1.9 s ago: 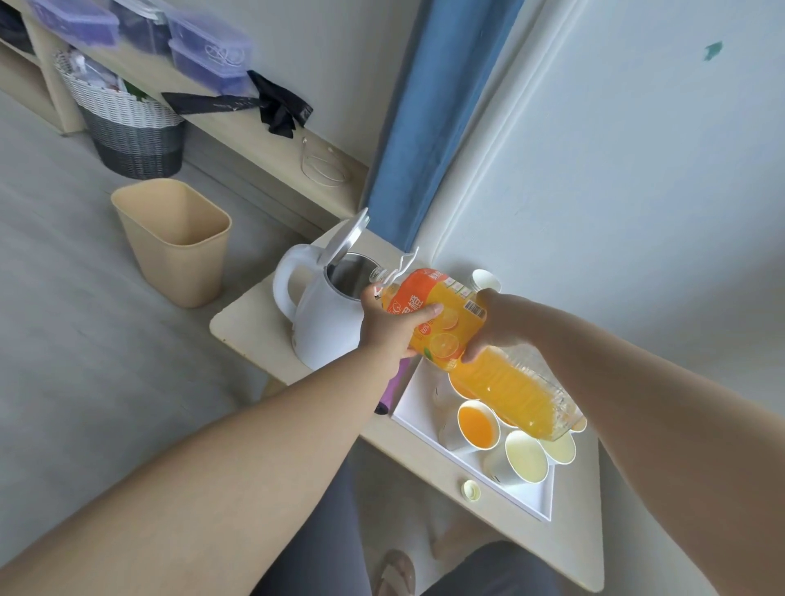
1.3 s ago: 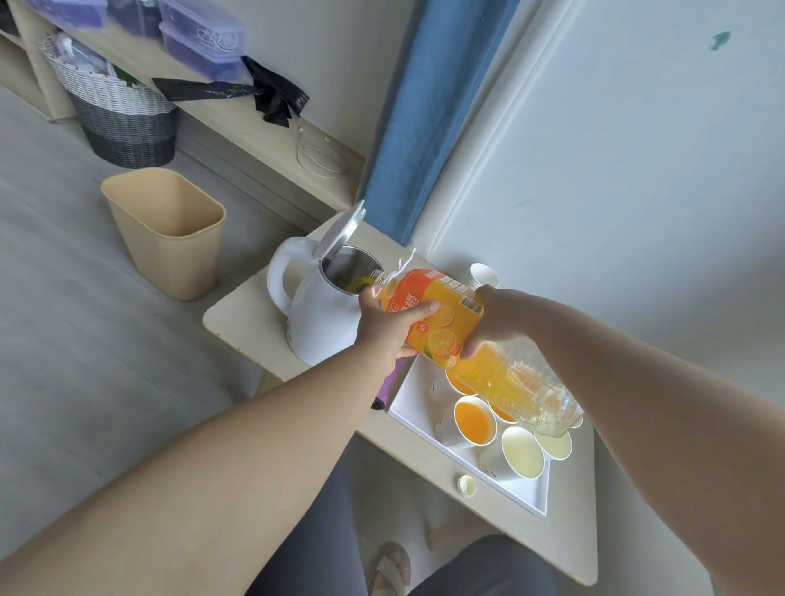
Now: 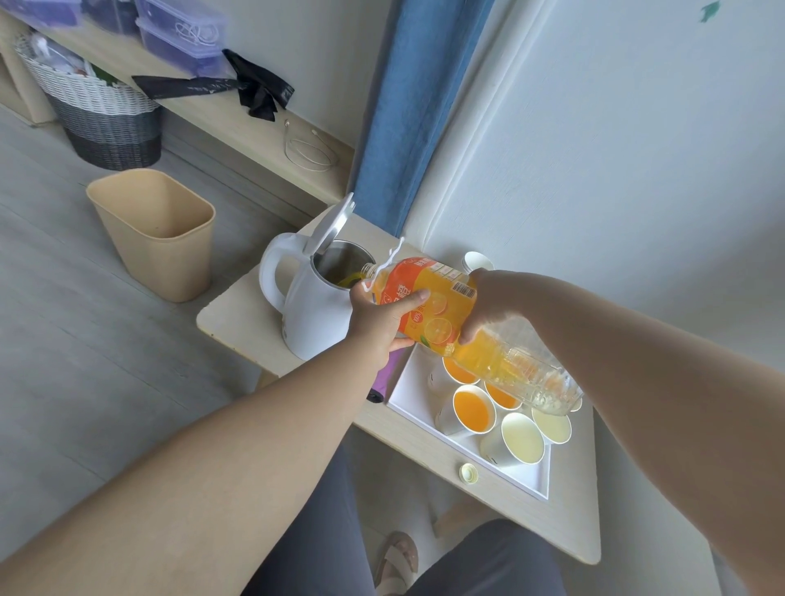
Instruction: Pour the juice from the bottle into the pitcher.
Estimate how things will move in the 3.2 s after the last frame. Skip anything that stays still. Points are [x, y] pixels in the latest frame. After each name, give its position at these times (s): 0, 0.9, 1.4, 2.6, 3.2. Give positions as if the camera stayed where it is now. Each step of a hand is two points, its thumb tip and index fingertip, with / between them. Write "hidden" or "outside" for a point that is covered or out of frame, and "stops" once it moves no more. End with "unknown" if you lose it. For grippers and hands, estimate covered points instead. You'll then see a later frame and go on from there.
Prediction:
orange juice bottle: [472, 331] [472, 326] [472, 322] [472, 307] [471, 295]
left hand: [425, 290]/[380, 281] [421, 283]/[382, 280] [420, 284]/[382, 281] [414, 275]/[383, 278] [411, 270]/[383, 277]
right hand: [453, 344]/[465, 291] [444, 335]/[456, 281] [448, 331]/[456, 263] [445, 316]/[444, 253] [446, 304]/[441, 239]

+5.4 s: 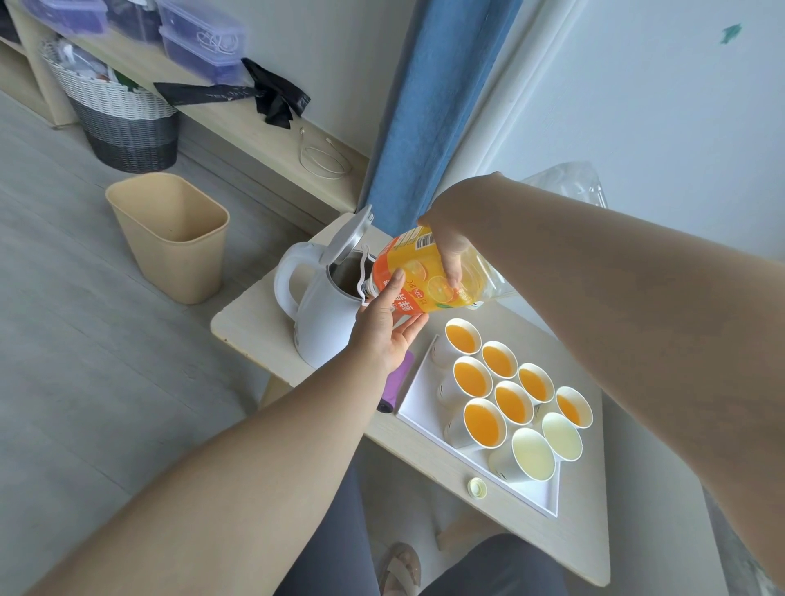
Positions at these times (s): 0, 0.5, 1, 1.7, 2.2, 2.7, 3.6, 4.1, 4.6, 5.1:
orange juice bottle: [472, 254] [473, 255] [481, 289] [467, 390] [465, 465] [451, 465] [491, 460] [487, 457] [491, 423] [511, 417]
white bottle cap: [477, 488] [477, 488] [477, 488] [477, 488] [477, 488] [474, 487] [612, 411] [620, 406] [634, 374] [650, 350]
left hand: [402, 271]/[398, 281] [402, 273]/[399, 281] [415, 283]/[401, 286] [466, 344]/[457, 301] [498, 457]/[466, 377] [473, 453]/[453, 384] [549, 491]/[543, 380] [537, 473]/[562, 384] [547, 439]/[566, 341] [570, 438]/[588, 336]

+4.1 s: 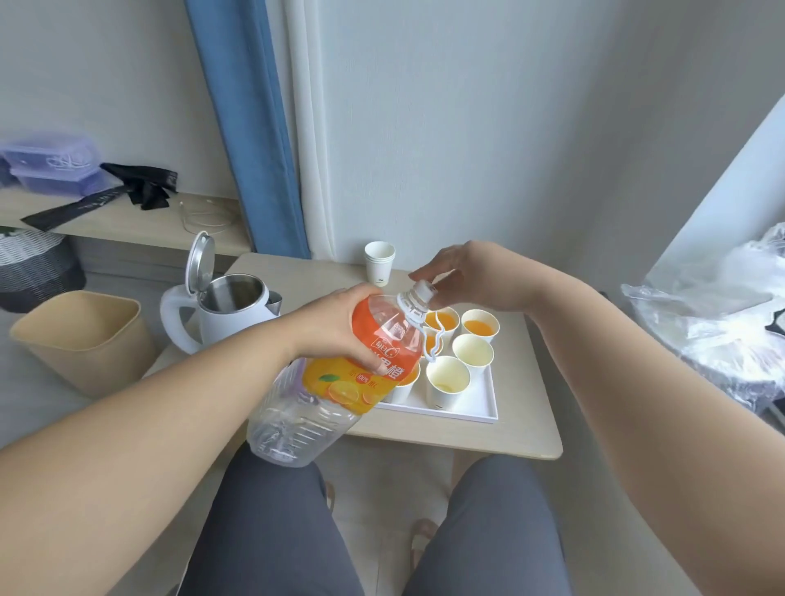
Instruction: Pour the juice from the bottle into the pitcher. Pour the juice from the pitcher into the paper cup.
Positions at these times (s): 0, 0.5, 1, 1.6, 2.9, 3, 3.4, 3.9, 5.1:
orange juice bottle: [346, 380] [338, 352] [337, 337] [329, 340] [329, 253] [334, 219] [295, 196] [251, 224] [247, 217]
white bottle cap: [423, 291] [409, 260] [404, 237] [388, 241] [359, 169] [360, 139] [299, 152] [238, 169] [236, 160]
left hand: [385, 372]/[390, 298] [379, 342]/[376, 263] [381, 330]/[375, 249] [360, 330]/[364, 257] [361, 257]/[319, 167] [365, 230]/[321, 142] [306, 206]/[289, 159] [261, 207]/[244, 195] [200, 233]/[206, 238]
right hand: [426, 303]/[410, 282] [410, 265]/[402, 242] [402, 246]/[395, 227] [385, 247]/[382, 231] [331, 172]/[354, 156] [326, 148]/[346, 137] [282, 167]/[285, 147] [278, 211]/[277, 208] [177, 242]/[186, 251]

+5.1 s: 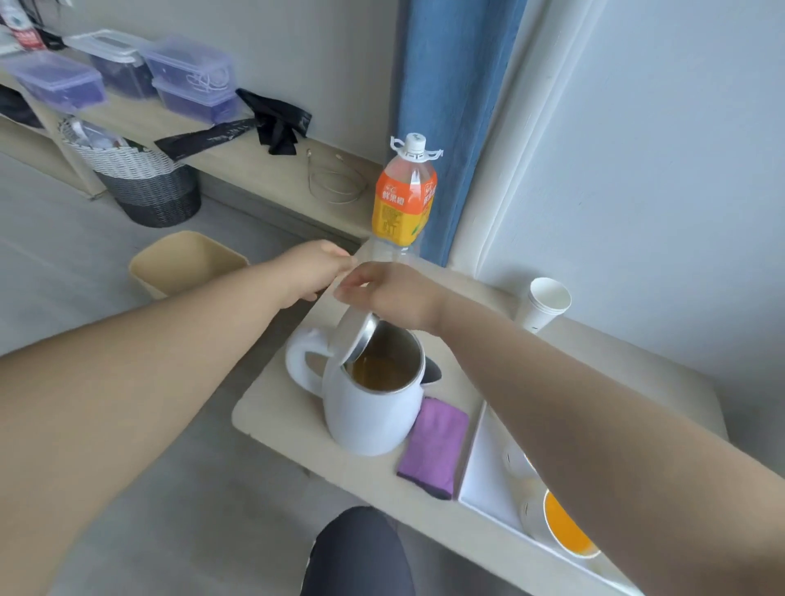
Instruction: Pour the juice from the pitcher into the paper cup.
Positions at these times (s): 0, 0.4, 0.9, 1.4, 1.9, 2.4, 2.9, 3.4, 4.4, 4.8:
white electric kettle: [373, 391] [371, 391] [358, 404] [358, 423] [367, 435] [425, 501] outside outside outside outside
left hand: [356, 258]/[358, 259] [328, 359]/[337, 331] [328, 395]/[305, 383] [307, 433]/[311, 418] [359, 385]/[350, 372] [448, 406]/[414, 397] outside/[775, 509] outside outside outside
right hand: [335, 286]/[339, 289] [394, 334]/[395, 309] [374, 389]/[377, 406] [335, 458]/[371, 453] [386, 467]/[406, 464] [483, 511]/[519, 523] outside outside outside outside

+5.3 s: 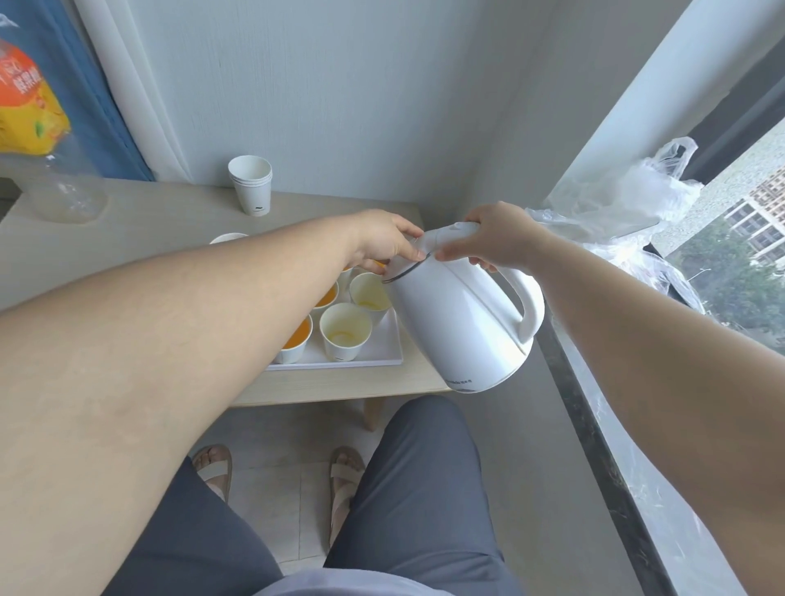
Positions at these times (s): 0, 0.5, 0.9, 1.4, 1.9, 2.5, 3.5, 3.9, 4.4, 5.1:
white electric kettle: [459, 312] [460, 314] [463, 314] [473, 308] [477, 306] [479, 299] [482, 290] [481, 286] stops
left hand: [425, 259]/[424, 236] [422, 262]/[422, 240] [420, 261]/[423, 238] [423, 253]/[428, 234] [428, 249]/[431, 230] [427, 243]/[431, 223] [428, 236]/[431, 217] stops
right hand: [436, 256]/[467, 247] [434, 256]/[464, 249] [435, 254]/[459, 246] [441, 246]/[468, 237] [442, 244]/[471, 235] [439, 235]/[467, 227] [441, 227]/[470, 219] [438, 222]/[466, 214] stops

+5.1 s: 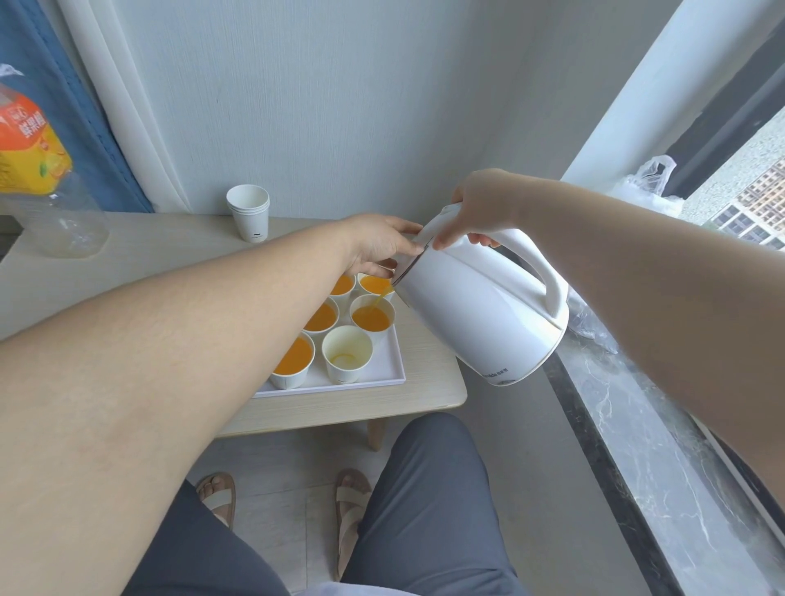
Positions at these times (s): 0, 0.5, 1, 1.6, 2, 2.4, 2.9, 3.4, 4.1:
white electric kettle: [481, 302] [480, 302] [472, 306] [449, 317] [445, 328] [439, 355] [439, 360] [445, 349] [456, 344]
left hand: [423, 255]/[427, 235] [422, 253]/[426, 236] [417, 262]/[419, 243] [408, 268]/[410, 244] [407, 274]/[405, 249] [384, 308]/[387, 278] [371, 318]/[377, 291] [374, 308]/[382, 283] [378, 302]/[390, 279]
right hand: [434, 245]/[463, 236] [432, 243]/[461, 237] [427, 251]/[456, 240] [420, 268]/[445, 254] [419, 277]/[448, 264] [395, 302]/[421, 288] [380, 308]/[410, 294] [380, 295]/[413, 285] [383, 291]/[419, 279]

